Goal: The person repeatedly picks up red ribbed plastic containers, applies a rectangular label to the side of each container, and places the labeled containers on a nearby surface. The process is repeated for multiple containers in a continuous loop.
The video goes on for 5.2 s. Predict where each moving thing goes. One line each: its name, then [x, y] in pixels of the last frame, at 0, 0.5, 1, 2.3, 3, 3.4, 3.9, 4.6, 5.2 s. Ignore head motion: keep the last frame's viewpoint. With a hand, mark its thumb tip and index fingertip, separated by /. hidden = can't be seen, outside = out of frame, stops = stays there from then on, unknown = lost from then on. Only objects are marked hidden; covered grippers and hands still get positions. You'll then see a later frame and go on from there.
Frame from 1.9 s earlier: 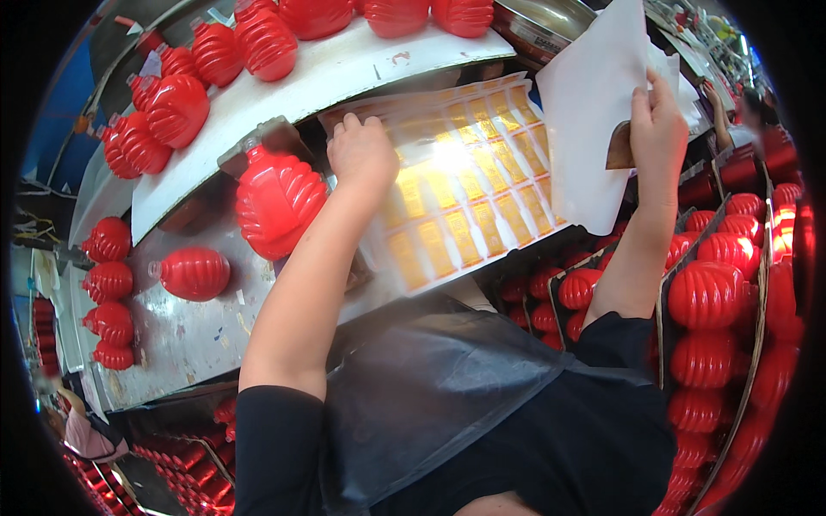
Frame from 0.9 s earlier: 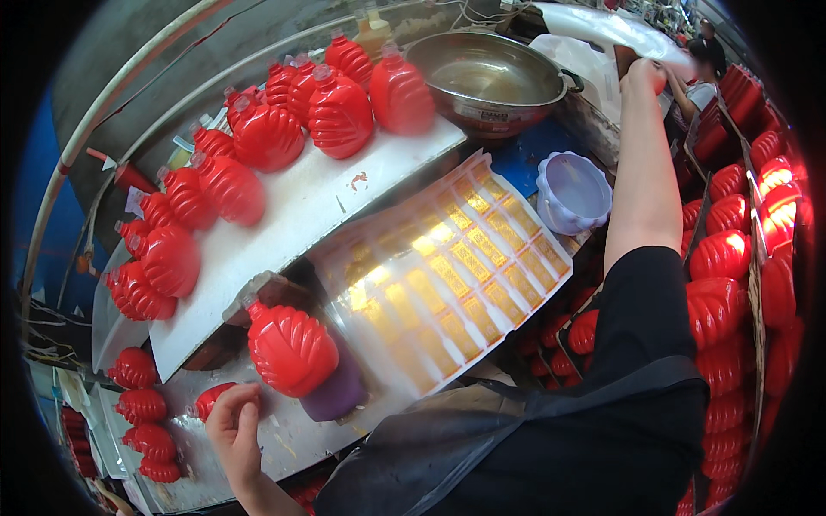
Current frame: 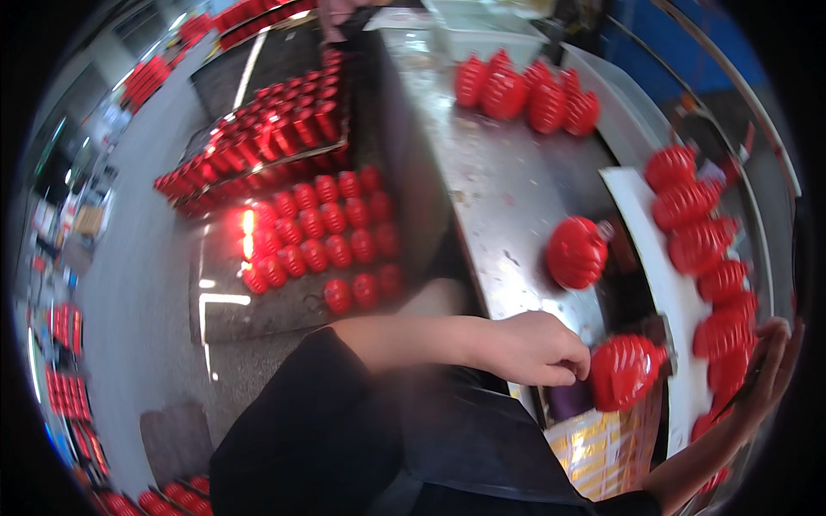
flat brown scraper: [741, 392] [620, 276] [605, 205] [615, 260] [619, 276] [616, 283] [623, 335] [650, 422] [592, 436]
left hand: [565, 381]/[570, 376] [463, 267]/[479, 258] [185, 244]/[171, 247] [291, 264]/[287, 237] [253, 253]/[248, 228] [81, 223]/[62, 218] [344, 247]/[358, 210] [565, 291]/[581, 282] [627, 364]/[643, 327]
right hand: [764, 340]/[780, 305] [619, 179]/[611, 139] [577, 124]/[568, 102] [592, 184]/[585, 150] [598, 196]/[593, 163] [598, 206]/[595, 175] [622, 252]/[621, 221] [688, 363]/[680, 346] [621, 393]/[636, 388]

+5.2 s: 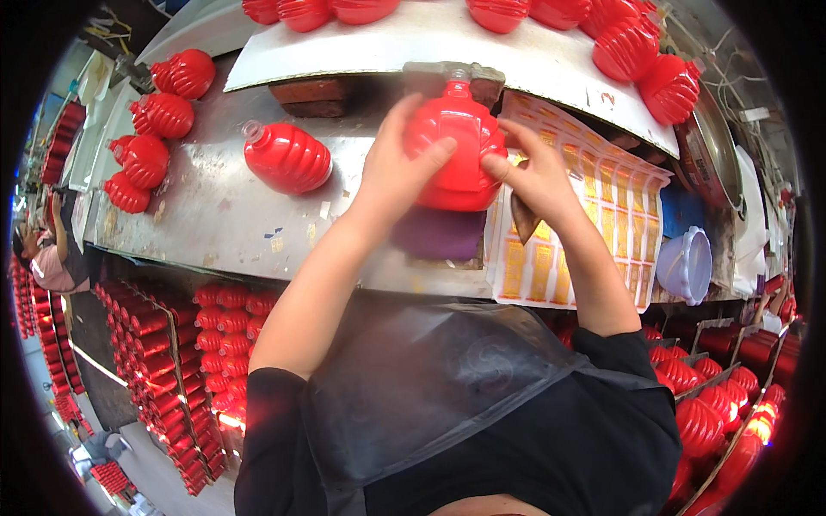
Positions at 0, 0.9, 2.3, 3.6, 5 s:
left hand: [446, 142]/[415, 98] [456, 184]/[401, 113] [466, 125]/[435, 86] [433, 153]/[425, 102] [452, 168]/[430, 109]
right hand: [486, 159]/[499, 126] [534, 273]/[539, 253] [490, 199]/[472, 170] [489, 154]/[493, 112] unknown

